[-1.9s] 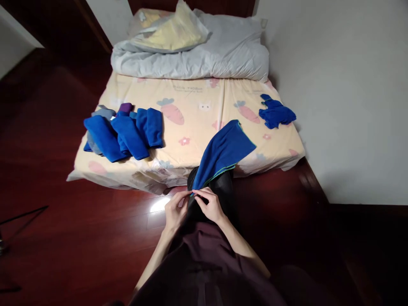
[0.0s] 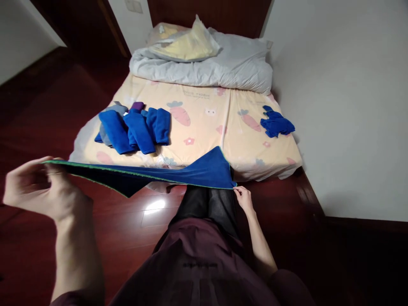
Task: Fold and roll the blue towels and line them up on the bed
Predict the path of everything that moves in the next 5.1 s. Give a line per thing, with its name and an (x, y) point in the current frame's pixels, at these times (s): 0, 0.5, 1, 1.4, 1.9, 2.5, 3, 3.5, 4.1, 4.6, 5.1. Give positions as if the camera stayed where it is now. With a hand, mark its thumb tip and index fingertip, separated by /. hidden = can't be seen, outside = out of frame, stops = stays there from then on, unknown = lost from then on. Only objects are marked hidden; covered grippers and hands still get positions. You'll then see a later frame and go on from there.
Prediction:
blue towel with green trim: (169, 175) (193, 153) (213, 142) (223, 140) (217, 106) (221, 132) (222, 136) (222, 138) stops
left hand: (54, 154)/(43, 164) (113, 110)/(109, 114) (135, 96)/(135, 101) (161, 94)/(159, 98) (153, 57)/(155, 62) (179, 144)/(177, 146) (174, 151)/(174, 153) (178, 157)/(176, 161) (203, 149)/(201, 141) stops
right hand: (236, 189)/(232, 189) (285, 148)/(286, 150) (318, 146)/(319, 145) (306, 133)/(309, 134) (293, 100)/(292, 95) unknown

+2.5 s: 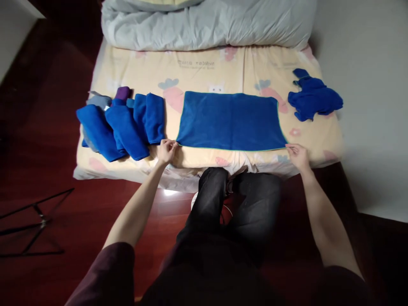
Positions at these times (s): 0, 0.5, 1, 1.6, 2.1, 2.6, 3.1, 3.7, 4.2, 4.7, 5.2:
blue towel with green trim: (231, 121) (233, 127) (233, 130) (230, 129) (231, 127) (230, 130) stops
left hand: (178, 143)/(177, 145) (173, 152)/(173, 153) (178, 160)/(177, 163) (208, 146)/(206, 134) (207, 142)/(205, 133) (207, 143)/(205, 133) (207, 143)/(205, 133) (190, 147)/(187, 138) (239, 143)/(241, 133) (229, 128)/(228, 118) (200, 110)/(195, 103)

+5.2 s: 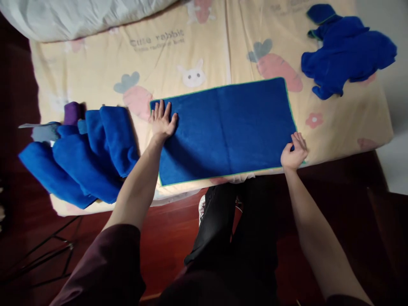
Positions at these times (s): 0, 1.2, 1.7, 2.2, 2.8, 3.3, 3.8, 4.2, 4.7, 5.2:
left hand: (177, 112)/(169, 102) (184, 157)/(180, 144) (183, 157)/(180, 145) (185, 157)/(180, 144) (186, 157)/(181, 144) (186, 158)/(181, 144) (186, 157)/(180, 144) (185, 158)/(180, 144) (178, 175)/(167, 164) unknown
right hand: (291, 145)/(290, 134) (234, 125)/(239, 110) (200, 129)/(199, 116) (257, 96)/(263, 86) (245, 113)/(249, 99) (281, 108)/(285, 98) (289, 139)/(286, 128) (300, 147)/(292, 136) (296, 150)/(295, 137) (287, 176)/(292, 162)

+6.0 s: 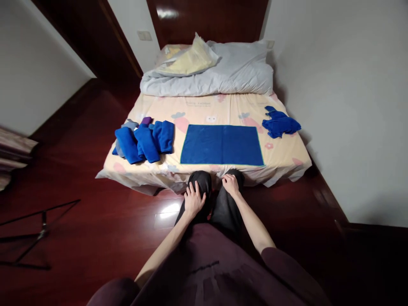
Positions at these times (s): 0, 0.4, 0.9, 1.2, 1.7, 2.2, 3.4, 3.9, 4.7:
blue towel with green trim: (222, 144) (222, 144) (222, 144) (222, 144) (223, 145) (222, 149) (224, 143) (235, 127) (224, 114)
left hand: (204, 193)/(195, 182) (202, 188)/(193, 179) (201, 185)/(191, 176) (200, 186)/(191, 177) (211, 152)/(212, 153) (222, 129)/(224, 127) (223, 109)/(221, 109) (214, 72)/(211, 74) (151, 51)/(152, 41)
right hand: (225, 178)/(221, 179) (220, 170)/(220, 169) (219, 166)/(219, 167) (221, 165)/(221, 165) (222, 167)/(221, 167) (220, 170)/(219, 170) (232, 164)/(230, 168) (275, 145)/(270, 155) (319, 81)/(318, 80)

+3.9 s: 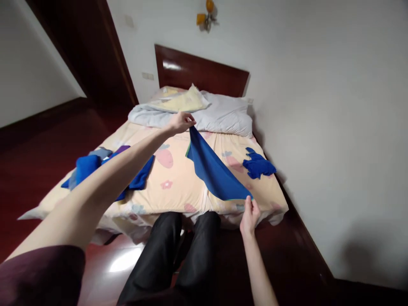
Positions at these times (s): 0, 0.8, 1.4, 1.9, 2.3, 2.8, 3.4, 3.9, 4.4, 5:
blue towel with green trim: (214, 170) (200, 162) (186, 175) (189, 181) (194, 147) (189, 184) (189, 188) (189, 190) (189, 194) (190, 195)
left hand: (196, 124)/(193, 124) (125, 115)/(130, 104) (91, 147)/(102, 137) (141, 153)/(143, 150) (152, 137)/(154, 134) (158, 202)/(155, 196) (156, 204)/(152, 202) (157, 201)/(155, 200) (172, 169)/(170, 172) (171, 167)/(171, 167)
right hand: (249, 197)/(246, 205) (276, 160)/(278, 154) (261, 177)/(266, 169) (231, 167)/(237, 164) (229, 154)/(234, 153) (210, 199)/(217, 202) (215, 206)/(220, 207) (216, 203)/(219, 203) (213, 177)/(217, 178) (217, 172)/(216, 173)

